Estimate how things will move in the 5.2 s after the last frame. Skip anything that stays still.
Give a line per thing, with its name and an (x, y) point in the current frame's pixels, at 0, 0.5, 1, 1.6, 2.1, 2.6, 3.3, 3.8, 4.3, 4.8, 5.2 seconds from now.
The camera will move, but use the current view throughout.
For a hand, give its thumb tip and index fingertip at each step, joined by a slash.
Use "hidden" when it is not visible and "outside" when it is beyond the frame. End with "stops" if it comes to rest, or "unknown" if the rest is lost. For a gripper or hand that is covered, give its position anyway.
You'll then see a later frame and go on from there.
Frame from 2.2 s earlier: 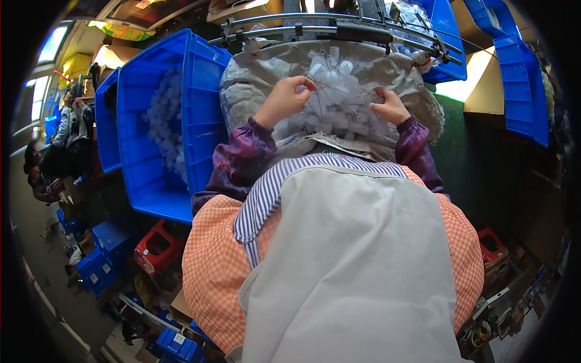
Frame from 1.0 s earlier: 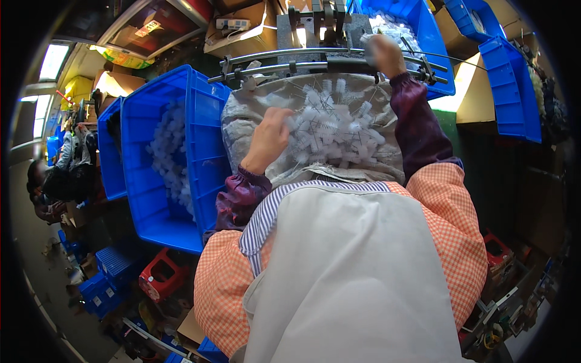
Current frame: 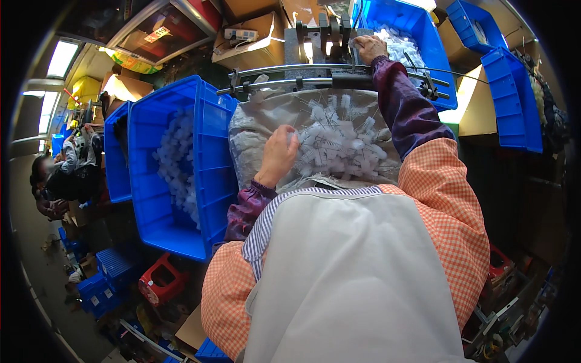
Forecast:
small white wire-stem brush: hidden hidden hidden hidden hidden hidden (313, 165) (318, 156) (317, 144) (306, 141) (297, 146)
left hand: (294, 138)/(291, 131) (294, 131)/(292, 122) (283, 131)/(279, 123) (314, 121)/(310, 111) (326, 148)/(324, 134) (326, 172)/(333, 173) (314, 166)/(320, 162) (312, 160)/(322, 151) (314, 147)/(316, 139) (303, 144)/(304, 135) (300, 146)/(300, 138)
right hand: (356, 44)/(356, 40) (356, 51)/(360, 47) (357, 51)/(360, 46) (383, 50)/(385, 41) (364, 49)/(362, 44) (355, 44)/(356, 41) (364, 51)/(367, 44) (343, 51)/(346, 45) (375, 48)/(374, 43) (434, 104)/(433, 106) (421, 116)/(419, 115)

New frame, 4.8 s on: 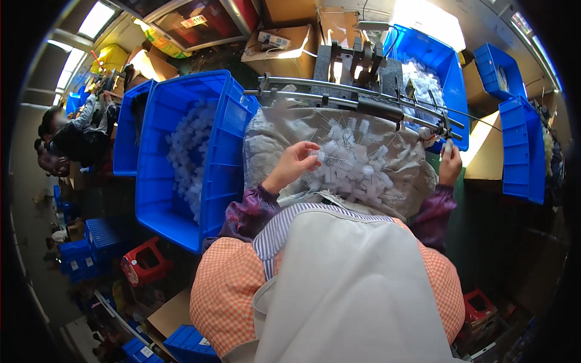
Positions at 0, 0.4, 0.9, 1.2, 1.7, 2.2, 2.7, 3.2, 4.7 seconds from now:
pile of white wire-stem brushes: (354, 163) (354, 163) (354, 163) (354, 163) (354, 163) (354, 163) (354, 163) (354, 163) (319, 155)
small white wire-stem brush: (320, 156) (310, 159) (305, 169) (302, 168) (301, 167) (305, 168) (303, 165) hidden hidden
left hand: (317, 158)/(320, 150) (313, 160)/(314, 152) (305, 167)/(305, 161) (298, 164)/(299, 161) (298, 164)/(299, 160) (301, 164)/(301, 161) (298, 162)/(299, 157) (299, 161)/(284, 149) (312, 168)/(305, 145)
right hand: (447, 142)/(445, 144) (432, 153)/(429, 151) (418, 154)/(417, 153) (418, 156)/(418, 156) (414, 155)/(415, 153) (410, 150)/(412, 149) (410, 148)/(413, 146) (412, 178)/(415, 171) (331, 170)/(342, 146)

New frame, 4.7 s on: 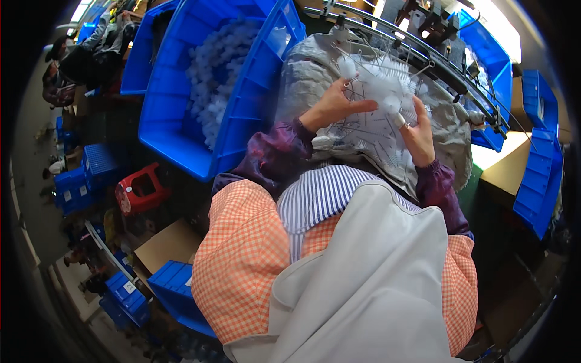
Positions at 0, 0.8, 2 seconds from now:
pile of white wire-stem brushes: (379, 95) (223, 66) (223, 66)
left hand: (372, 106)/(365, 81) (194, 95)/(178, 95) (345, 72)/(346, 55)
right hand: (390, 115)/(403, 95) (296, 27)/(295, 12) (397, 145)/(399, 135)

